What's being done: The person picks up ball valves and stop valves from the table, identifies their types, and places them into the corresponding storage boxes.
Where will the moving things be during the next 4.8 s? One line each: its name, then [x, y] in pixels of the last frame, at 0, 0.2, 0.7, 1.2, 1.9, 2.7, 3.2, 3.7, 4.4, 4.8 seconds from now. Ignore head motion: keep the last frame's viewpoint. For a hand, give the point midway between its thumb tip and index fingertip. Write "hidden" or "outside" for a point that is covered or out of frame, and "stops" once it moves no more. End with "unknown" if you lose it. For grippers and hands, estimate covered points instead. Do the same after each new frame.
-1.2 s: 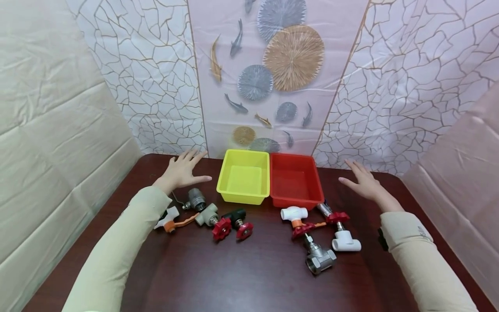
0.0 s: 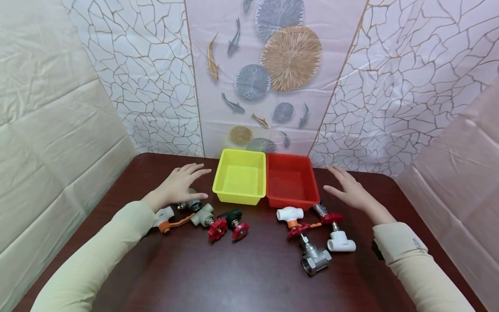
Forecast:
left hand: [215, 182] [216, 189] [225, 205] [224, 215] [226, 226] [225, 224] [224, 226] [220, 226] [218, 219] [219, 213]
right hand: [330, 176] [324, 178] [311, 182] [302, 182] [284, 190] [272, 192] [268, 193] stops

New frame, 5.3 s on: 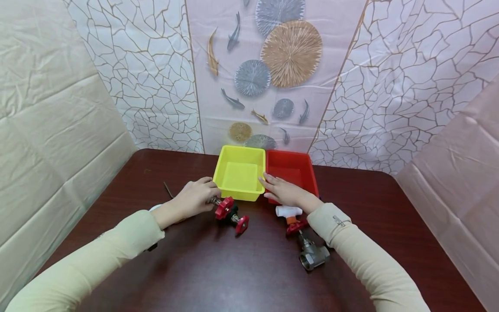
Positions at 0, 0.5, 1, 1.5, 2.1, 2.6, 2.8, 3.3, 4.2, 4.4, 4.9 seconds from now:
gray plastic stop valve with red handwheel: [218, 203] [228, 183] [231, 171] [236, 162] [242, 155] [250, 158] [252, 157] [253, 159] [250, 168] stops
left hand: [222, 200] [231, 181] [235, 170] [238, 162] [244, 155] [253, 158] [254, 159] [253, 158] [249, 167] stops

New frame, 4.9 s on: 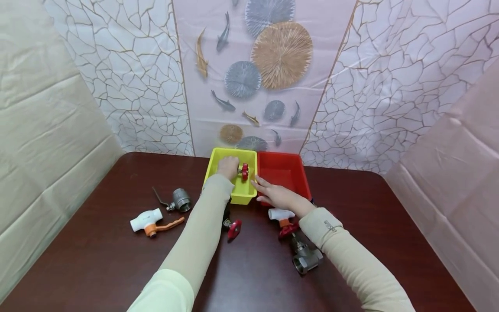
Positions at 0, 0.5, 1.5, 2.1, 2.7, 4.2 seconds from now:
left hand: [240, 169] [241, 168] [241, 168] [229, 162] [214, 164] [211, 179]
right hand: [259, 191] [259, 191] [258, 190] [258, 190] [259, 191] [248, 196]

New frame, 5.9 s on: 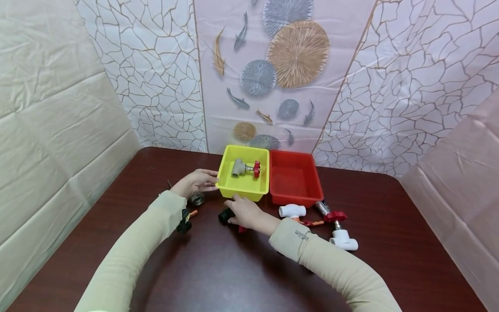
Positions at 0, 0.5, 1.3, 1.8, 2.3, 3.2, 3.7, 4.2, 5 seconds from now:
black plastic stop valve with red handwheel: [228, 217] [228, 216] [228, 216] [230, 215] [231, 212] [238, 204] [242, 189] [244, 182] [238, 178]
right hand: [232, 213] [231, 215] [231, 216] [233, 214] [233, 212] [239, 204] [244, 190] [246, 183] [242, 177]

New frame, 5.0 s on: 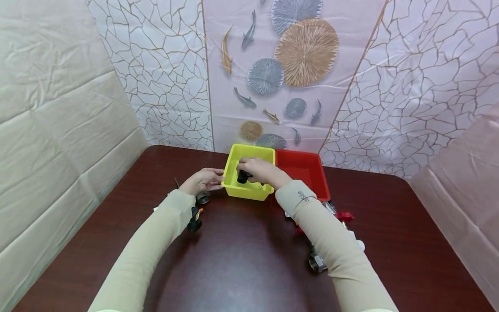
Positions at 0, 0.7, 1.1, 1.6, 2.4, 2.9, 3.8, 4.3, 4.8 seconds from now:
right hand: [248, 176] [246, 181] [245, 182] [245, 181] [241, 180] [242, 179] [244, 179] [276, 162] [322, 168]

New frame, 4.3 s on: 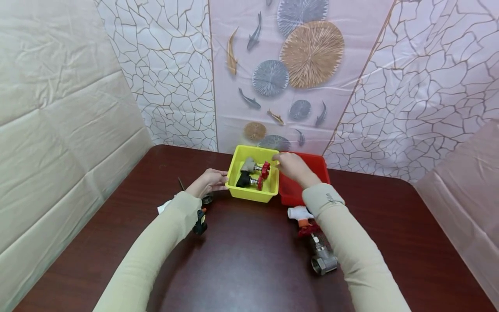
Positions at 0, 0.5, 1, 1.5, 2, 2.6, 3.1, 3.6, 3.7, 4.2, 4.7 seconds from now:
left hand: [234, 176] [234, 177] [234, 176] [235, 174] [256, 182] [292, 213] [323, 252] [344, 275] [345, 279] [350, 272] [342, 277]
right hand: [279, 164] [326, 170] [338, 177] [340, 184] [350, 183] [357, 184] [371, 188] stops

